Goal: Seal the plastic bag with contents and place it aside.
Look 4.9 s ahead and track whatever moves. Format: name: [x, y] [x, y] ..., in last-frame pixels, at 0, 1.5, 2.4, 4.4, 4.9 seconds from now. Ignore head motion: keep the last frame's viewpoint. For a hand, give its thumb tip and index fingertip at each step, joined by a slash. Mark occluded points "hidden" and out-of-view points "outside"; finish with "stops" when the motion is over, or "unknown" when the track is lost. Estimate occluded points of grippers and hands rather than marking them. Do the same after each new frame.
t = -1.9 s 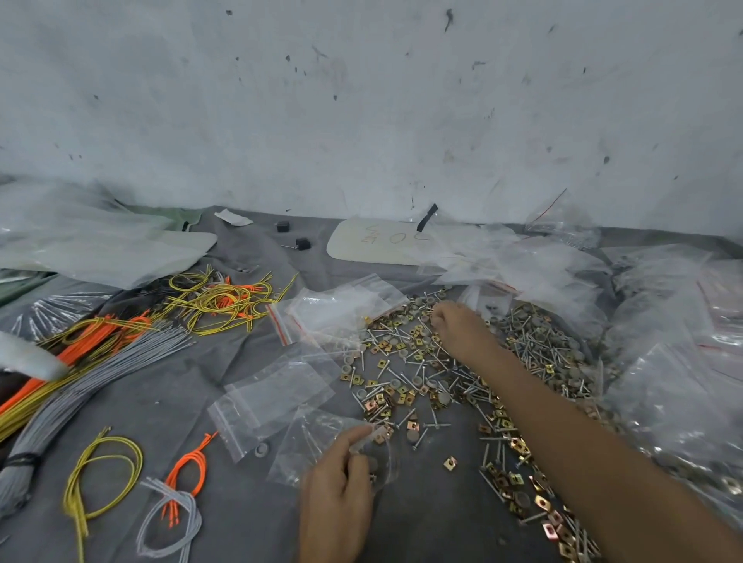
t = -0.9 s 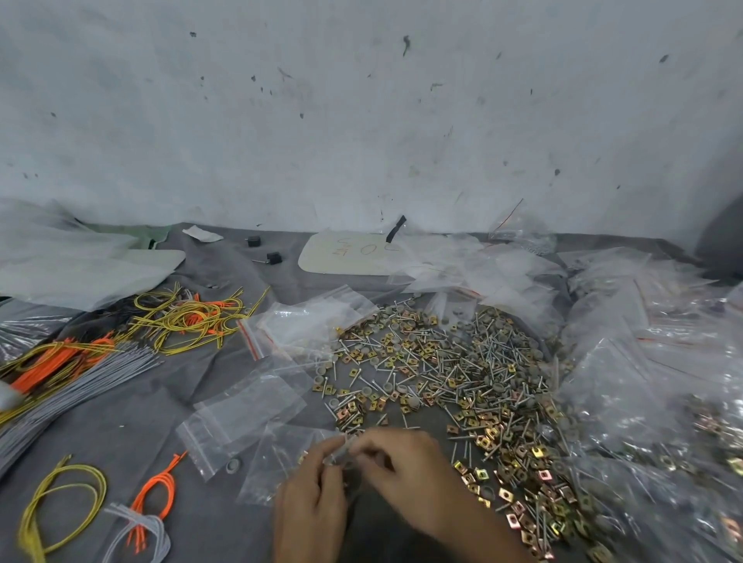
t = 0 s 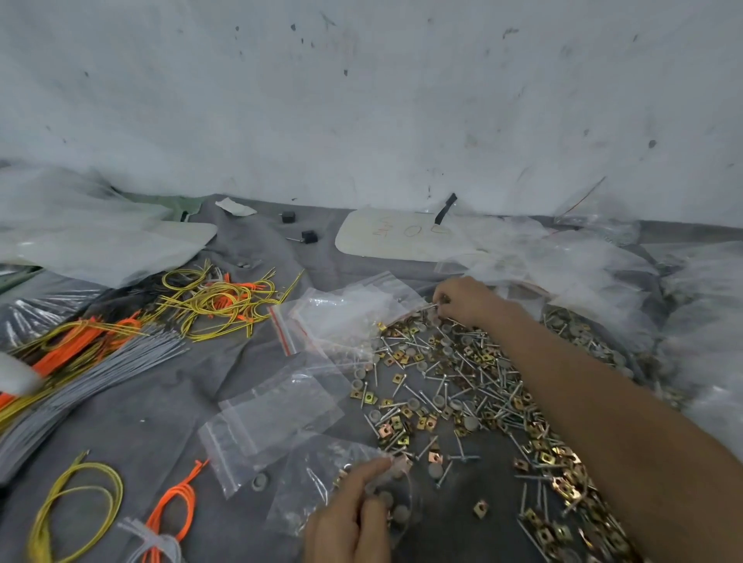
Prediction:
clear zip bag with screws and nuts: [337, 485] [321, 492] [322, 494] hidden [330, 489]
right hand: [439, 309]/[439, 308] [386, 508]/[369, 491] [390, 512]/[375, 491] [458, 299]/[457, 307] [457, 363]/[456, 363]

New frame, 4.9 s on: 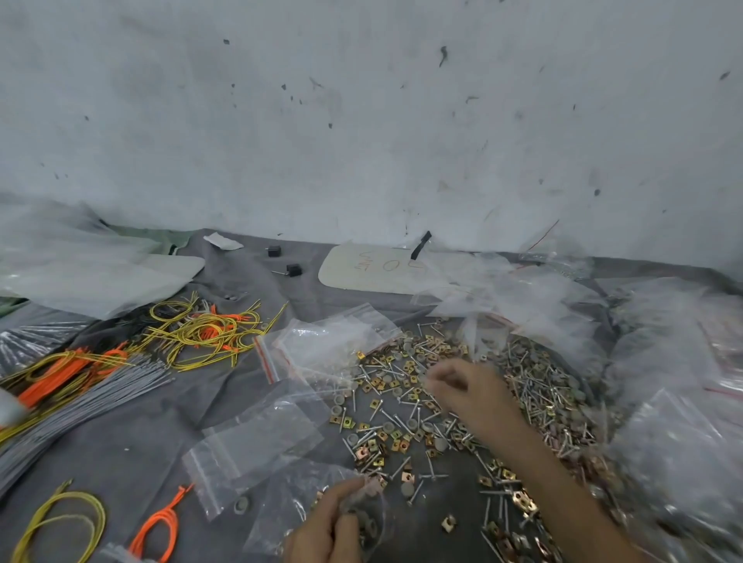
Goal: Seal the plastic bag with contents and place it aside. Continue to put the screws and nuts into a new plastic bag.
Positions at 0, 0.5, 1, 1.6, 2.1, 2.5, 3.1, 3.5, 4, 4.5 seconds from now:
clear zip bag with screws and nuts: [309, 508] [298, 513] [297, 514] [340, 509] [368, 546] outside outside outside outside outside
left hand: [351, 507]/[373, 482] [357, 507]/[376, 482] [354, 514]/[375, 485] [365, 558]/[350, 544] outside/[333, 507] outside/[385, 526] outside/[416, 543] outside/[411, 547] outside outside
right hand: [426, 387]/[425, 387] [370, 508]/[351, 488] [379, 529]/[360, 506] [370, 483]/[351, 449] [383, 449]/[357, 444] [449, 470]/[430, 460] outside/[424, 533] outside outside outside

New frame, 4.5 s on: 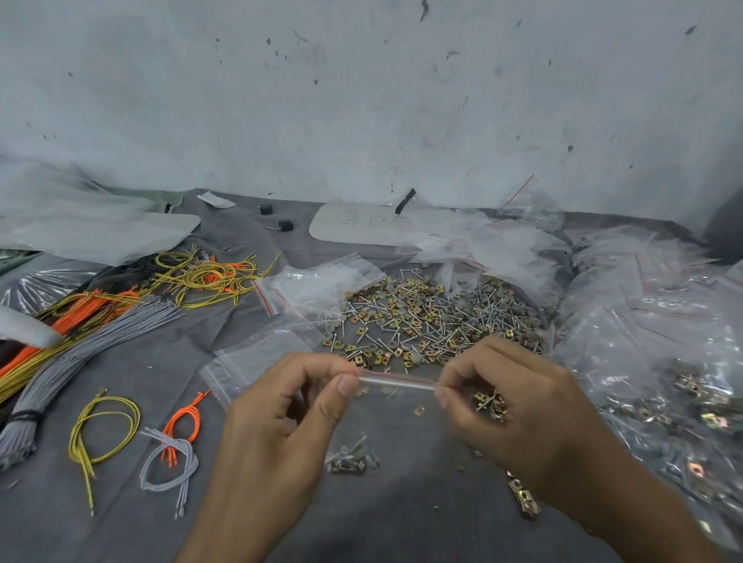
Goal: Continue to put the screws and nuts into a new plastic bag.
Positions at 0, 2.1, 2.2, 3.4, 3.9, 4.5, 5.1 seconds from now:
clear zip bag: [258, 360] hidden hidden [347, 386] [345, 413] [339, 425] [316, 417]

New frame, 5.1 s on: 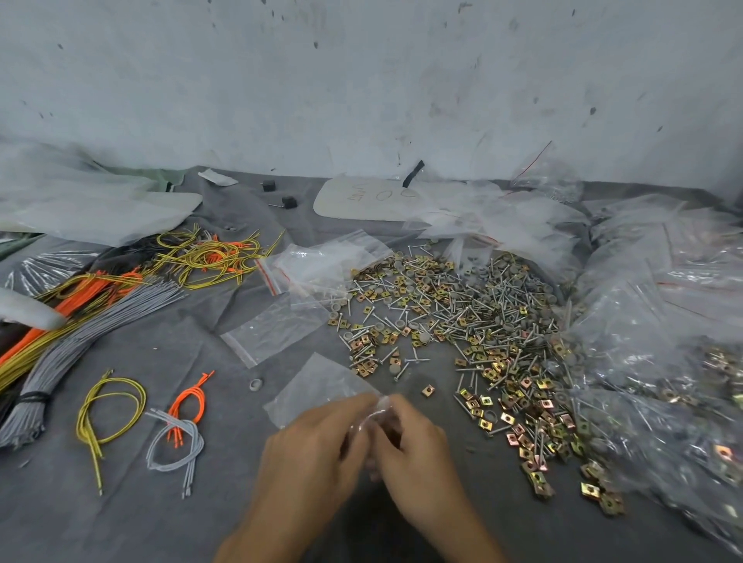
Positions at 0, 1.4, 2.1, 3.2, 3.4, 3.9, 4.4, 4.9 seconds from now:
clear zip bag: [323, 397] [290, 388] stops
left hand: [367, 427]/[377, 396] [326, 406]/[334, 377] [329, 392]/[338, 371] [325, 400]/[331, 371] [328, 402]/[334, 372] [328, 402]/[336, 372] [327, 403]/[337, 374] [325, 402]/[336, 367]
right hand: [365, 422]/[366, 421] [370, 341]/[366, 343] [361, 396]/[359, 401] [335, 407]/[322, 398] [355, 384]/[345, 380] [390, 315]/[396, 323] [384, 320]/[395, 322] [350, 404]/[359, 387]

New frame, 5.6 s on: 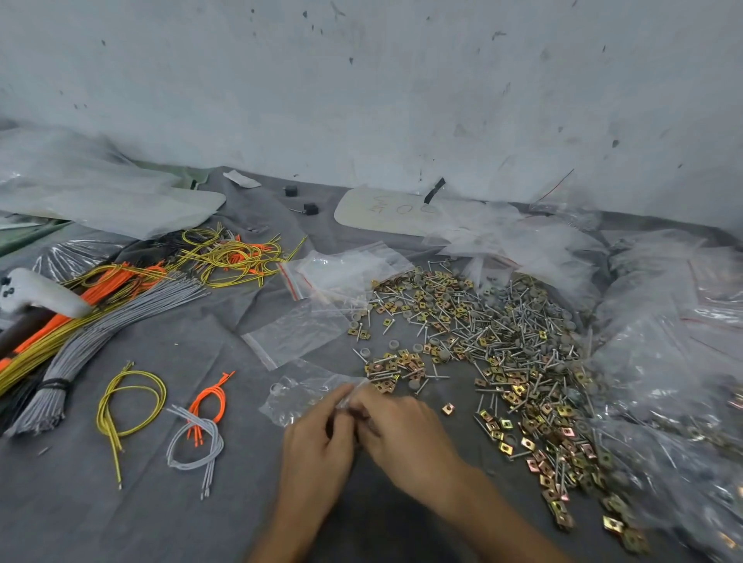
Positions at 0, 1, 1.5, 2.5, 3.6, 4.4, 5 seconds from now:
right hand: [353, 419]/[349, 405] [432, 334]/[433, 332] [428, 328]/[433, 334] [366, 416]/[359, 419] [348, 415]/[345, 408] [414, 379]/[413, 374] [420, 365]/[414, 365]

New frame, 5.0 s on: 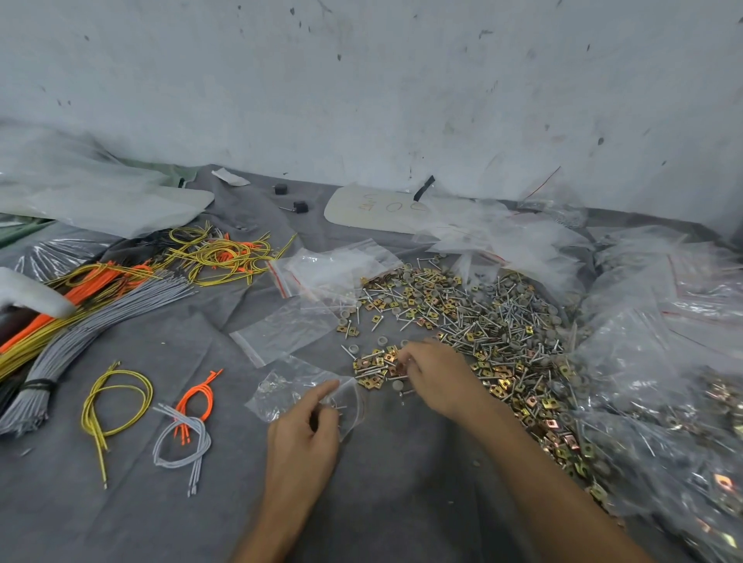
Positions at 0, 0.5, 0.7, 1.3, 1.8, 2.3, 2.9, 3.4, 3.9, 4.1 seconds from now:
square brass nut: hidden [404, 359] [407, 361] [360, 409] hidden hidden hidden hidden hidden hidden
right hand: [408, 360]/[402, 361] [407, 357]/[405, 366] [406, 361]/[408, 368] [363, 415]/[354, 403] [343, 403]/[344, 410] [339, 405]/[349, 410] [396, 363]/[383, 352] [399, 359]/[403, 358] [409, 360]/[405, 359] [410, 369]/[406, 368]

